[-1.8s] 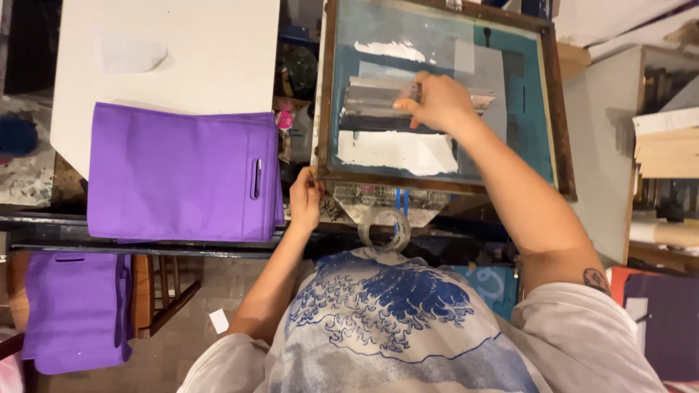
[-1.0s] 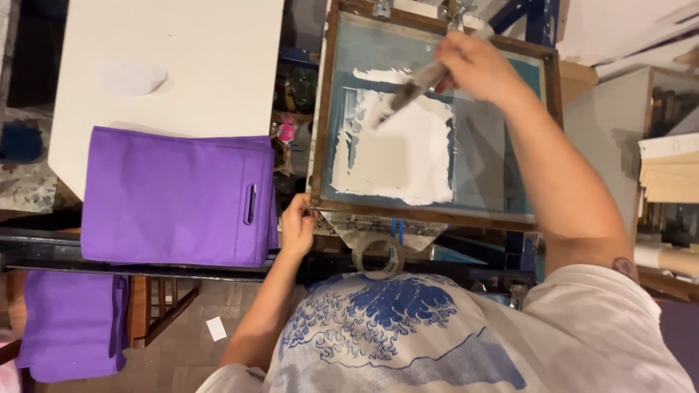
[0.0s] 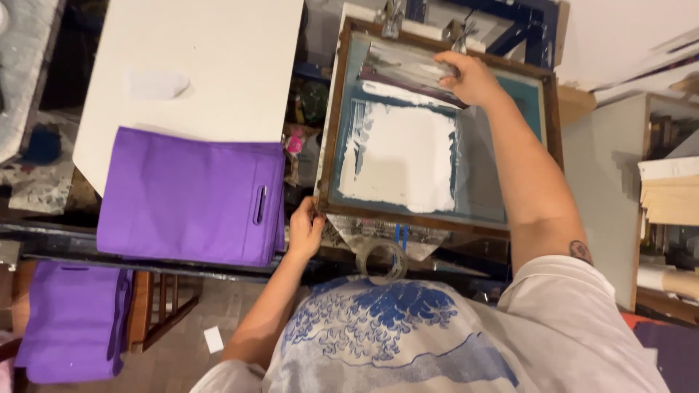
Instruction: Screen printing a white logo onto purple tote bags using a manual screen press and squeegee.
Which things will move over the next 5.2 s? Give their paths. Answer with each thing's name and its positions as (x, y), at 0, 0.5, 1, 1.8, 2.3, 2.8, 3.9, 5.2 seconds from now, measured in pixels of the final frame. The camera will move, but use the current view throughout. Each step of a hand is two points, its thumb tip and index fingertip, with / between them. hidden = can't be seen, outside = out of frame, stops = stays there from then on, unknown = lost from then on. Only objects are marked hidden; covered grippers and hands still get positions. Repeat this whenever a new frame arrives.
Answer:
metal-handled squeegee: (417, 74) (408, 184) (415, 154) (426, 39) (414, 45) (427, 30) stops
wooden screen printing frame: (441, 133) (446, 138) (445, 141) (447, 135) (447, 125) (466, 124) (569, 135) (606, 155)
purple tote bag: hidden hidden hidden hidden hidden (386, 201) (396, 160) (392, 150)
left hand: (318, 218)/(322, 210) (320, 220)/(324, 205) (319, 221)/(324, 206) (318, 215)/(320, 210) (322, 213)/(322, 204) (327, 191)/(324, 185) (350, 166)/(334, 159) (347, 155)/(342, 159)
right hand: (445, 77)/(434, 60) (422, 190)/(409, 178) (452, 168)/(449, 147) (452, 36)/(442, 9) (429, 33)/(420, 21) (500, 109)/(498, 90) (600, 175)/(602, 128) (591, 169)/(595, 121)

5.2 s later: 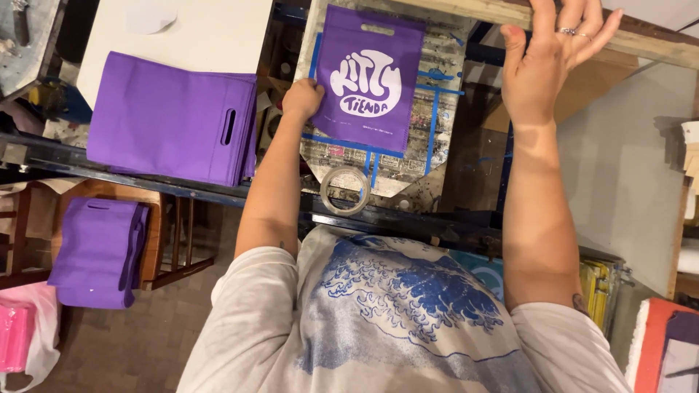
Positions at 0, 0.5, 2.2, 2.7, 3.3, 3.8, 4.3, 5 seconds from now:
wooden screen printing frame: (535, 16) (497, 4) hidden hidden outside outside outside outside
purple tote bag: (365, 82) (351, 69) outside outside stops
purple tote bag: (171, 120) (171, 120) (171, 120) (171, 120) (193, 122) (187, 120) (158, 29) (335, 78)
left hand: (320, 86)/(318, 93) (311, 60)/(308, 74) outside (140, 107)/(109, 94) (144, 110)/(102, 108) (138, 104)/(106, 92) (138, 26)/(120, 10) (343, 127)/(343, 142)

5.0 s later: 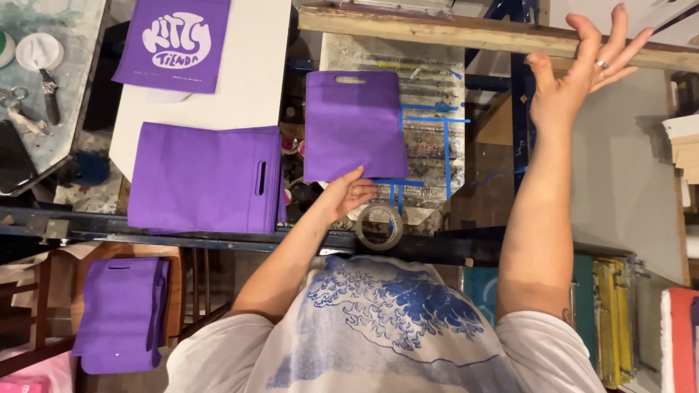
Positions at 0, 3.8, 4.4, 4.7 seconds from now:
wooden screen printing frame: (497, 31) hidden (463, 42) (441, 71)
purple tote bag: (354, 126) (378, 119) (371, 131) (378, 149)
right hand: (533, 54)/(563, 25) (394, 128)/(400, 114) (343, 110)/(353, 84) (349, 170)/(353, 138)

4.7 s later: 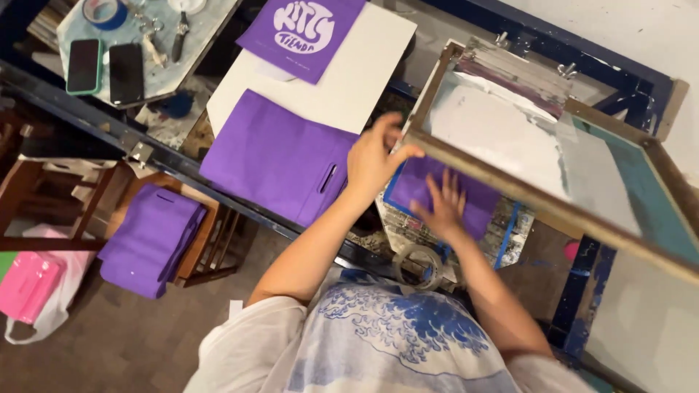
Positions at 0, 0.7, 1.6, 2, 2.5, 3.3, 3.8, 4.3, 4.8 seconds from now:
metal-handled squeegee: (513, 79) (516, 90) (510, 112) (502, 125) (472, 183) (490, 143) (474, 169) (447, 209) (491, 150)
wooden screen printing frame: (557, 158) (500, 179) (503, 190) stops
left hand: (424, 153)/(399, 124) (382, 214)/(355, 216) (457, 107)/(469, 82) (442, 115)/(446, 118) (414, 171)/(414, 172) (427, 122)/(435, 130) (413, 157)/(417, 158) (391, 191)/(395, 199) (434, 128)/(440, 131)
right hand: (413, 205)/(430, 177) (518, 111)/(529, 92) (500, 134)/(512, 117) (486, 146)/(510, 139) (459, 195)/(485, 198) (480, 159)/(504, 149) (463, 187)/(488, 179) (440, 230)/(469, 227) (482, 164)/(509, 154)

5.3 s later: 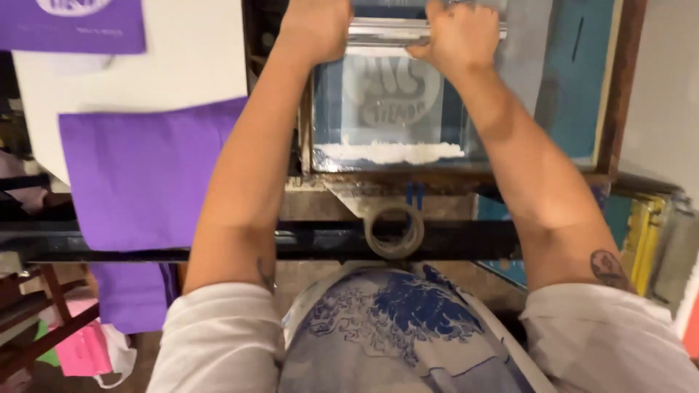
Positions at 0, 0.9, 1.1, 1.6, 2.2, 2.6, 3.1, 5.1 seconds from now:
metal-handled squeegee: (413, 32) (400, 136) (396, 143) (395, 149) (417, 50) outside (400, 115) hidden
left hand: (331, 59)/(335, 58) (331, 131)/(336, 137) (329, 131)/(335, 139) (334, 132)/(339, 134) (333, 51)/(344, 51) (335, 4)/(342, 7) (332, 111)/(338, 111) (292, 161)/(311, 185)
right hand: (408, 56)/(439, 28) (406, 143)/(441, 123) (404, 147)/(437, 128) (404, 150)/(436, 130) (417, 67)/(447, 39) (415, 26)/outside (410, 123)/(438, 103) unknown

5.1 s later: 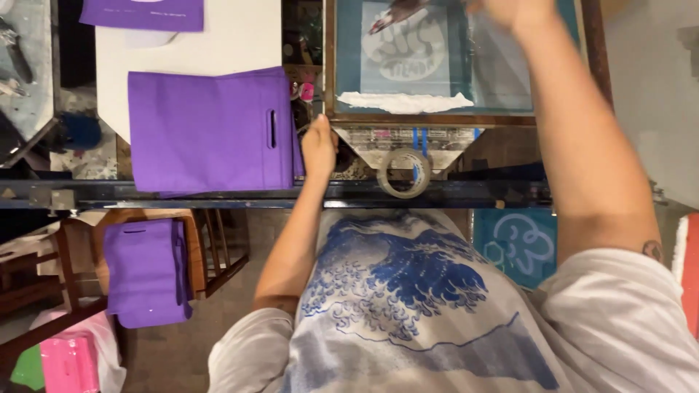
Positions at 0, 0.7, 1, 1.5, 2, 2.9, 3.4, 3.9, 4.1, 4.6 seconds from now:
metal-handled squeegee: hidden (418, 91) (419, 85) (415, 86) outside outside outside outside outside hidden
wooden screen printing frame: (464, 38) (457, 54) (456, 49) (454, 42) (453, 33) (449, 34) (453, 39) (465, 11) outside outside
left hand: (321, 114)/(334, 141) (324, 126)/(333, 137) (323, 126)/(332, 137) (323, 125)/(331, 138) (325, 130)/(327, 128) (322, 126)/(325, 124) (324, 131)/(327, 129) (317, 94)/(323, 119) (309, 29)/(323, 66) (348, 98)/(337, 86)

